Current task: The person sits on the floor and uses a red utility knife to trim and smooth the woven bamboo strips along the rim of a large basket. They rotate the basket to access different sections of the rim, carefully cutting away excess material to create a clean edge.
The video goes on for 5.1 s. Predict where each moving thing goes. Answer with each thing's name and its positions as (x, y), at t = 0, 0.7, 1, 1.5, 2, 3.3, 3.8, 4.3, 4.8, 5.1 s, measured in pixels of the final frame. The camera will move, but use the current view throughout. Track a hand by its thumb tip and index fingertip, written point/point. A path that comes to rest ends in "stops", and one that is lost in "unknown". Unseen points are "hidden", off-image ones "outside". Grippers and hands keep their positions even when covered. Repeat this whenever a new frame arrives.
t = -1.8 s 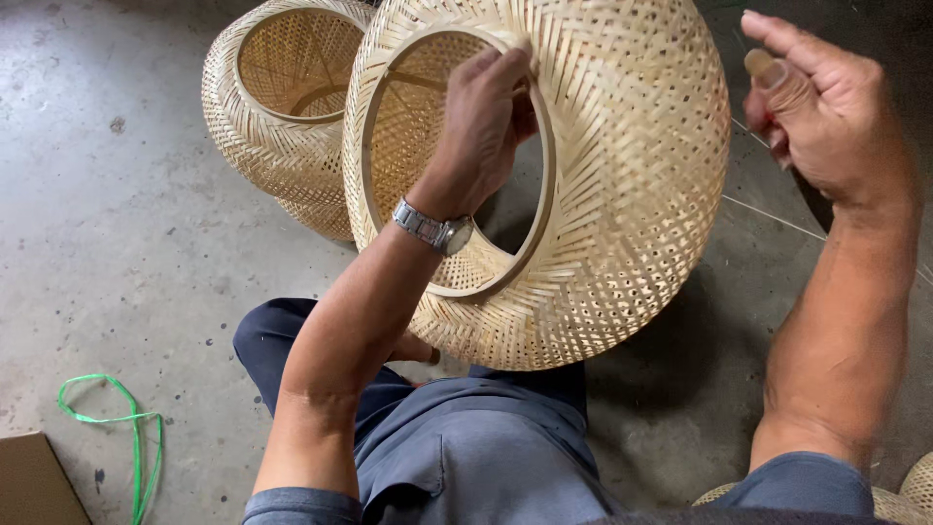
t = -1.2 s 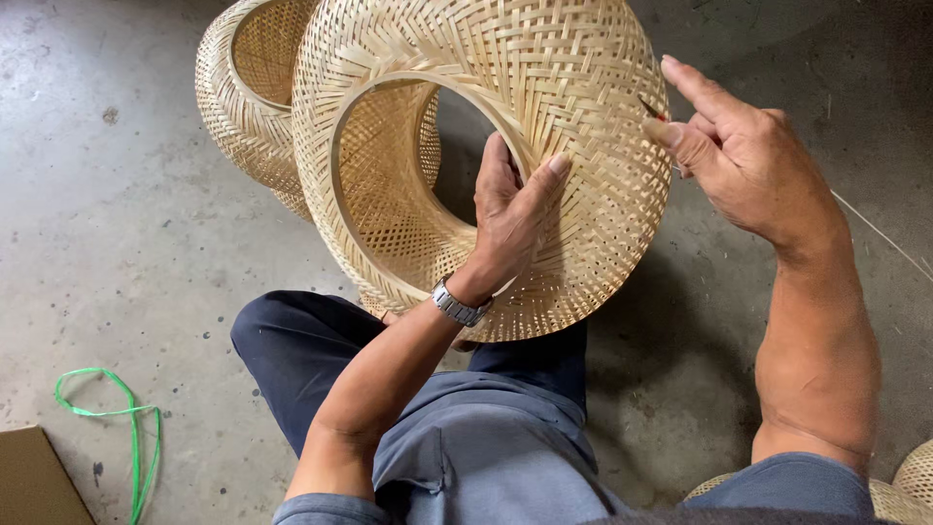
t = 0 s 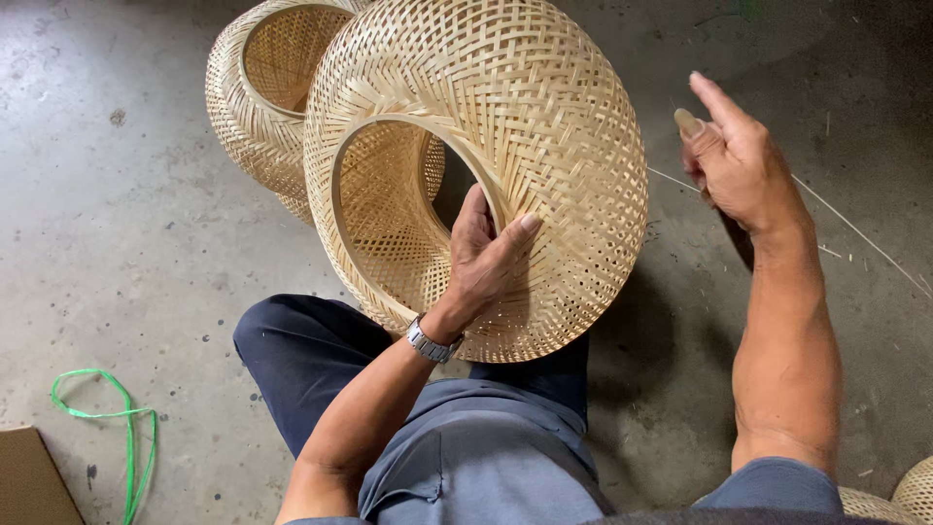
large woven bamboo basket: (475, 175) (468, 189) (474, 199) (487, 206) (479, 203) (449, 199) (444, 198) (439, 200) (433, 195) (430, 195)
red-wrapped knife with long wooden handle: (714, 197) (681, 174) (664, 166) (684, 161) (673, 162) (654, 180) (643, 172) (654, 168) (642, 168) (638, 178)
left hand: (531, 218)/(522, 187) (534, 237)/(523, 203) (533, 235)/(525, 201) (529, 233)/(524, 201) (534, 240)/(527, 205) (536, 243)/(521, 219) (542, 250)/(526, 220) (534, 252)/(517, 219) (545, 256)/(524, 223) (544, 256)/(525, 229)
right hand: (682, 122)/(696, 80) (640, 112)/(620, 92) (632, 121)/(619, 96) (669, 113)/(655, 94) (647, 118)/(627, 101) (628, 133)/(621, 107) (615, 120)/(608, 100) (635, 119)/(624, 103) (624, 122)/(600, 114) (614, 131)/(596, 118)

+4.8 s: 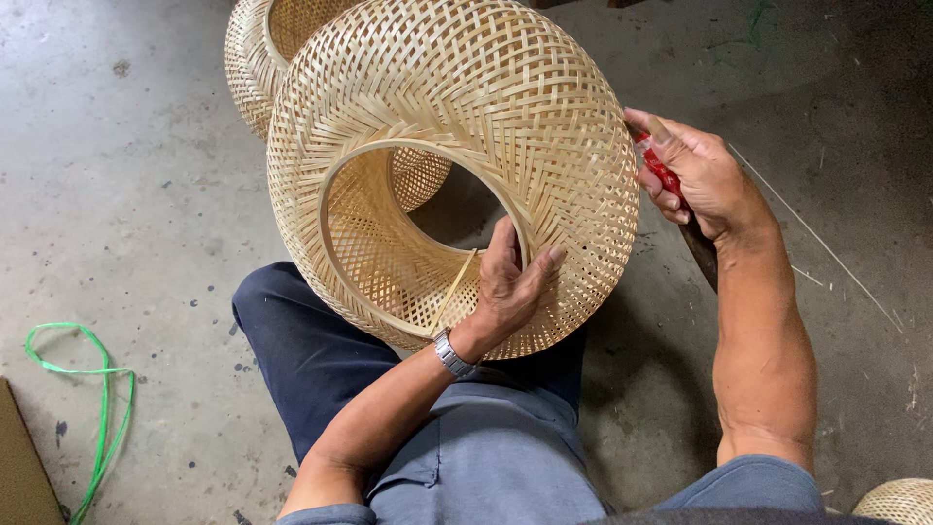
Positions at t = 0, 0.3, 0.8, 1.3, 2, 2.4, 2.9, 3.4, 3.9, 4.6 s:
large woven bamboo basket: (453, 175) (450, 175) (451, 177) (450, 175) (451, 178) (451, 176) (452, 180) (471, 175) (496, 171) (469, 163)
red-wrapped knife with long wooden handle: (663, 175) (658, 184) (684, 178) (670, 193) (691, 204) (672, 199) (693, 156) (532, 207) (591, 203) (690, 262)
left hand: (559, 250)/(541, 215) (557, 250)/(541, 221) (555, 251)/(542, 220) (560, 251)/(547, 226) (560, 253)/(545, 224) (561, 251)/(545, 225) (561, 251)/(544, 226) (582, 269)/(576, 246) (437, 167)/(460, 131) (500, 156)/(514, 147)
right hand: (656, 126)/(628, 116) (644, 134)/(623, 120) (680, 119)/(656, 112) (648, 149)/(632, 118) (667, 127)/(667, 101) (650, 146)/(639, 116) (670, 120)/(675, 95) (531, 195)/(544, 179) (582, 203)/(599, 182) (634, 235)/(677, 217)

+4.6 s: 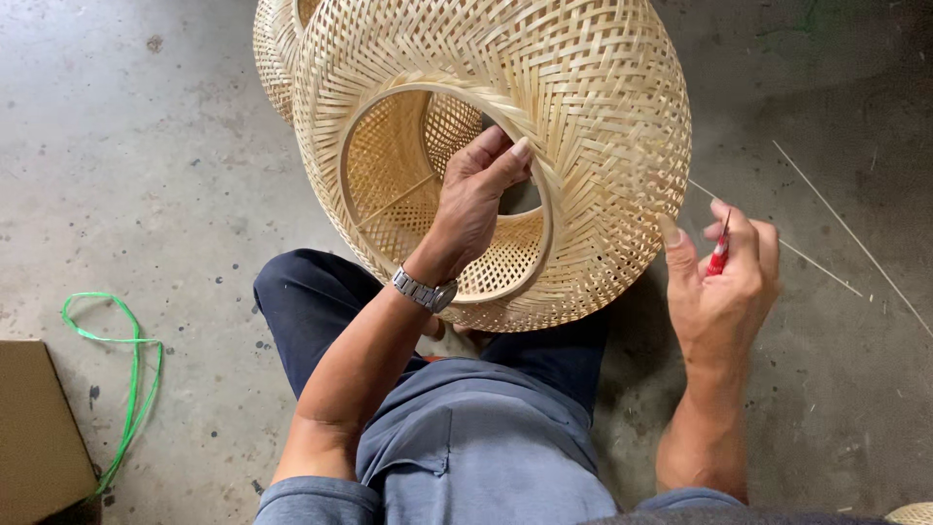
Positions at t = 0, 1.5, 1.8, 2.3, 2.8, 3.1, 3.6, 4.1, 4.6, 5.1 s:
large woven bamboo basket: (491, 149) (483, 180) (488, 181) (496, 188) (503, 189) (497, 190) (495, 191) (493, 190) stops
red-wrapped knife with long wooden handle: (717, 261) (668, 303) (675, 309) (685, 336) (699, 292) (680, 274) (617, 275) (586, 274) (591, 241) (583, 231)
left hand: (524, 143)/(539, 134) (526, 201)/(520, 164) (519, 186)/(534, 165) (530, 215)/(538, 179) (541, 208)/(544, 182) (542, 196)/(537, 173) (547, 205)/(538, 180) stops
right hand: (659, 231)/(706, 213) (641, 284)/(658, 266) (642, 294)/(664, 276) (690, 287)/(683, 261) (649, 266)/(675, 228) (636, 256)/(660, 216) (596, 275)/(590, 217) (587, 280)/(562, 218) (566, 238)/(561, 194) (560, 227)/(555, 191)

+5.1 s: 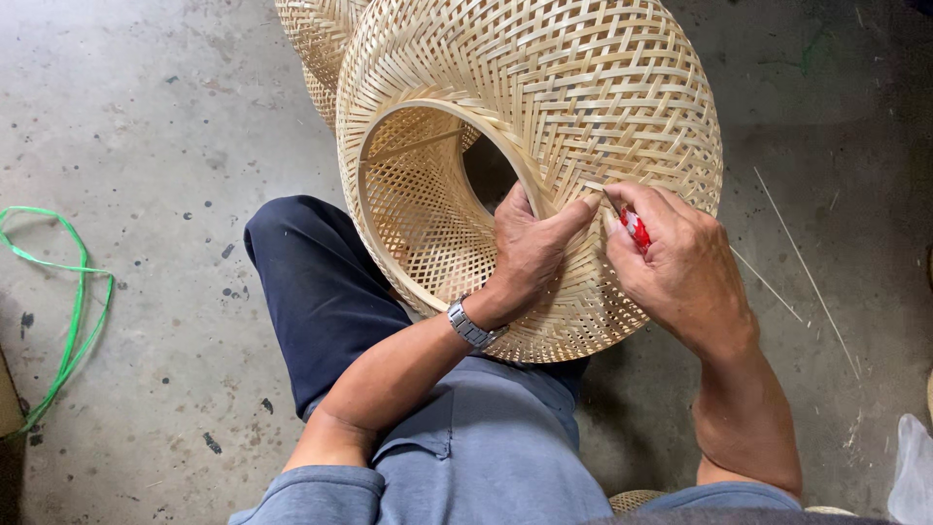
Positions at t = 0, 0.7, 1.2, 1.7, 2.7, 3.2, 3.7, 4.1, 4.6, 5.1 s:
red-wrapped knife with long wooden handle: (636, 230) (632, 225) (629, 228) (676, 243) (651, 229) (647, 226) (629, 234) (628, 233) (615, 229) (695, 253)
left hand: (588, 199)/(581, 173) (585, 198)/(576, 172) (585, 201)/(577, 175) (583, 199)/(573, 172) (586, 203)/(570, 171) (583, 203)/(566, 173) (583, 202)/(566, 172) (578, 200)/(561, 171) (578, 203)/(561, 172) (559, 185)/(559, 171)
right hand: (612, 223)/(613, 184) (610, 218)/(614, 180) (613, 224)/(610, 192) (631, 228)/(644, 198) (610, 229)/(640, 198) (612, 229)/(638, 201) (601, 233)/(607, 192) (599, 231)/(604, 191) (598, 230)/(600, 190) (638, 238)/(650, 205)

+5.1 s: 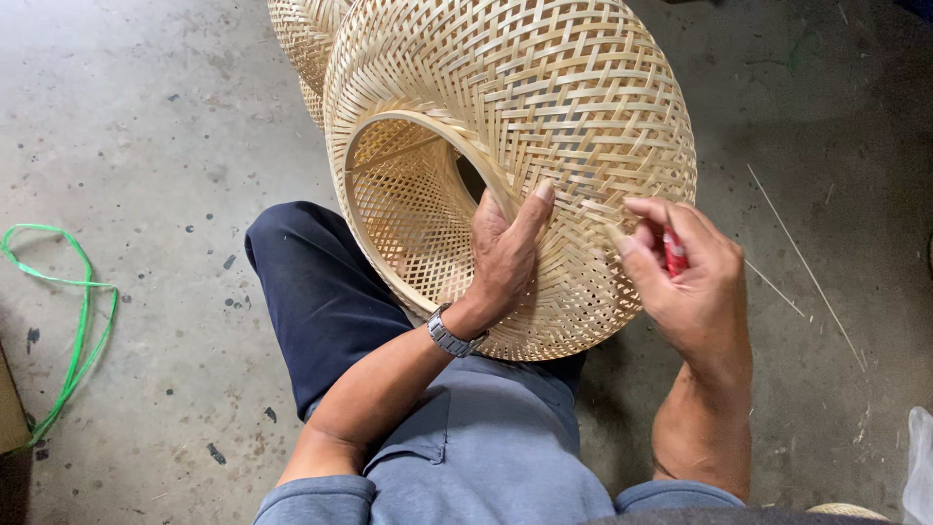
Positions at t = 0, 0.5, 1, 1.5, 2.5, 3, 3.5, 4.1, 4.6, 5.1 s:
red-wrapped knife with long wooden handle: (674, 254) (685, 280) (681, 320) (670, 375) (608, 248) (606, 238) (593, 242) (607, 231) (570, 212) (575, 210)
left hand: (541, 191)/(541, 178) (551, 195)/(549, 174) (559, 237)/(557, 198) (548, 245)/(560, 207) (559, 238)/(569, 216) stops
right hand: (618, 240)/(628, 207) (626, 265)/(659, 239) (636, 312)/(648, 290) (681, 351)/(643, 341) (603, 273)/(601, 223) (601, 262)/(595, 220) (588, 264)/(583, 225) (586, 229)/(595, 214) (557, 218)/(572, 203) (553, 223)/(570, 199)

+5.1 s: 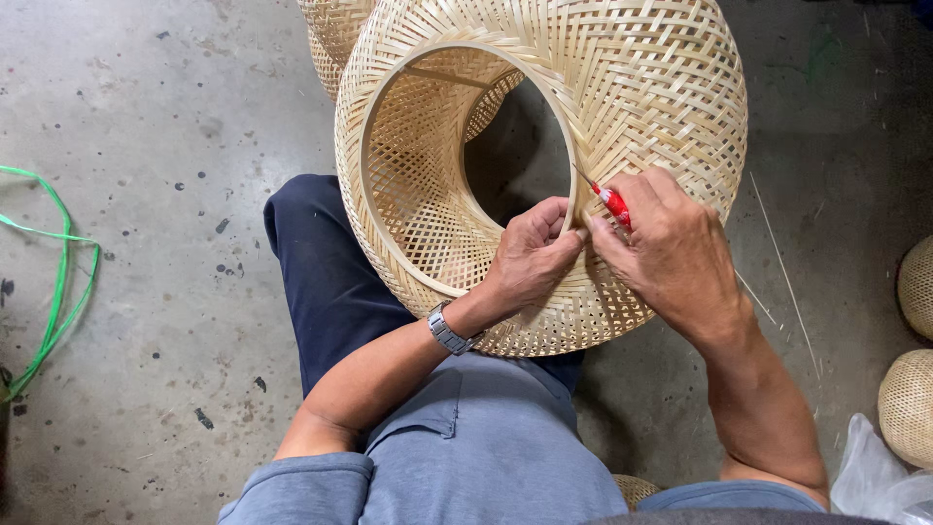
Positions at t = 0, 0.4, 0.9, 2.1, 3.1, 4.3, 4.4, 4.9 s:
red-wrapped knife with long wooden handle: (617, 207) (605, 206) (661, 202) (654, 232) (653, 214) (618, 245) (617, 247) (763, 228)
left hand: (583, 230)/(596, 214) (580, 229)/(592, 221) (587, 222)/(596, 217) (588, 222)/(602, 218) (586, 213)/(599, 208) (581, 227)/(594, 206) (582, 230)/(594, 205) (565, 203)/(584, 203)
right hand: (591, 218)/(612, 195) (589, 220)/(612, 193) (648, 229)/(654, 161) (633, 258)/(613, 212) (608, 226)/(597, 195) (611, 258)/(594, 190) (609, 261)/(594, 195) (699, 213)/(756, 163)

